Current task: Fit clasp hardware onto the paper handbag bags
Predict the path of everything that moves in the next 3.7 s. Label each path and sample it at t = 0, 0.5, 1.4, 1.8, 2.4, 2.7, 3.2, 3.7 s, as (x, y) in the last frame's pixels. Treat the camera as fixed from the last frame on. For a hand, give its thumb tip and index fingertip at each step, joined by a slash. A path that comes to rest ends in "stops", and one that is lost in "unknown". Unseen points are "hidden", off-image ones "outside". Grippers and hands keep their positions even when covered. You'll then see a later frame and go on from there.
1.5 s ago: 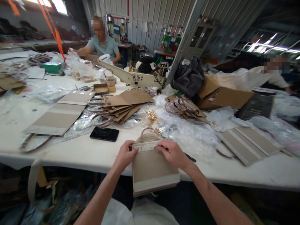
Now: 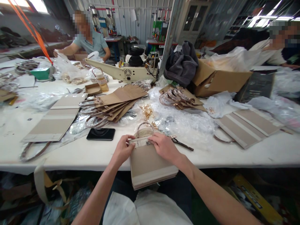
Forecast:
black metal hand tool: (182, 144) (182, 144) (182, 144) (182, 144) (182, 144) (182, 144) (173, 141) (186, 143)
left hand: (134, 144)/(135, 139) (141, 142)/(143, 137) (147, 135)/(141, 125) (150, 137)/(148, 138) (149, 146)/(152, 138) (147, 147)/(152, 139) (146, 145)/(149, 140) (144, 145)/(149, 140)
right hand: (153, 142)/(148, 143) (153, 147)/(148, 146) (156, 147)/(148, 143) (155, 149)/(148, 144) (154, 148)/(148, 144) (154, 148)/(148, 144) (171, 144)/(170, 139) (181, 142)/(182, 140)

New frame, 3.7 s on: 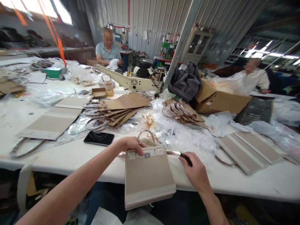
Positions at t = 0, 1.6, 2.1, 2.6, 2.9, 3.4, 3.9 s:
beige handbag panel with loop handle: (149, 175) (144, 172) (145, 172) (142, 171) (144, 172) (143, 173) (145, 175)
black metal hand tool: (186, 159) hidden hidden (159, 155) (159, 151) (158, 149) (157, 147)

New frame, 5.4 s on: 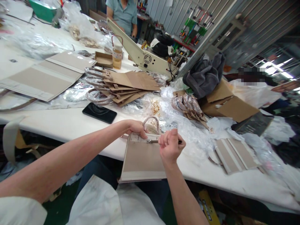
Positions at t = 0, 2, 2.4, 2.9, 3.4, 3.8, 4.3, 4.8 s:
beige handbag panel with loop handle: (144, 158) (142, 158) (146, 160) (153, 162) (150, 165) (146, 154) (145, 159) (147, 159)
black metal hand tool: (163, 142) hidden (180, 152) hidden hidden hidden hidden (180, 146)
square metal clasp plate: (149, 141) (146, 140) (150, 142) (154, 150) (153, 148) (149, 137) (147, 141) (148, 141)
left hand: (146, 140)/(150, 138) (147, 140)/(149, 139) (149, 141)/(151, 139) (154, 149)/(154, 142) (139, 149)/(143, 143) (135, 134)/(136, 126) (133, 138)/(133, 137) (133, 138)/(134, 137)

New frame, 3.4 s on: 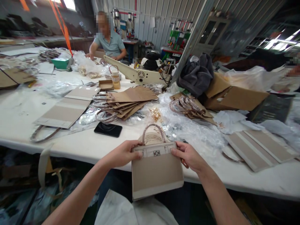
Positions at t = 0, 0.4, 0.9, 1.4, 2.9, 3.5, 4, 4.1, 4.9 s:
beige handbag panel with loop handle: (157, 169) (154, 161) (153, 165) (155, 165) (155, 167) (154, 167) (154, 170) (154, 167) (153, 170)
square metal clasp plate: (157, 153) (153, 144) (153, 148) stops
small two-hole metal plate: hidden hidden hidden hidden hidden hidden (141, 116) (147, 118) (160, 150)
left hand: (143, 155)/(147, 150) (140, 143)/(140, 136) (139, 147)/(139, 146) (139, 147)/(139, 146) (139, 149)/(138, 146) (139, 150)/(139, 146) (139, 150)/(139, 146) (140, 150)/(139, 146) (141, 149)/(139, 146)
right hand: (171, 150)/(169, 150) (165, 145)/(167, 147) (165, 144)/(165, 140) (165, 146)/(165, 144) (140, 120)/(142, 119) (143, 116)/(140, 114) (143, 117)/(142, 117) (147, 123)/(146, 121) (162, 153)/(156, 145)

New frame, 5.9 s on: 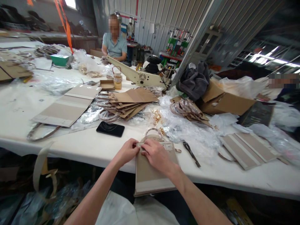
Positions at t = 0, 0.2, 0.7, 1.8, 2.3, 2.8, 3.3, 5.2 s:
black metal hand tool: (191, 154) (191, 154) (191, 154) (191, 154) (191, 154) (189, 147) (187, 151) (197, 160)
right hand: (142, 152)/(141, 152) (140, 153)/(142, 151) (140, 151)/(142, 150) (142, 149)/(140, 148) (148, 143)/(146, 143) (183, 147)/(187, 145) (185, 150)/(184, 149) (176, 155)/(178, 160)

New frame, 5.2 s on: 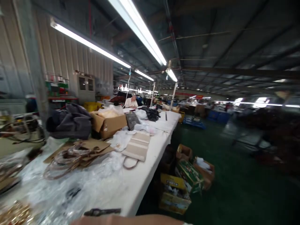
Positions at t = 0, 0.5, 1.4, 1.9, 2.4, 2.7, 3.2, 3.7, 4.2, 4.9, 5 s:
black metal hand tool: (102, 212) (102, 212) (102, 212) (102, 212) (102, 212) (102, 212) (102, 212) (102, 212) (102, 212) (95, 210) (103, 213)

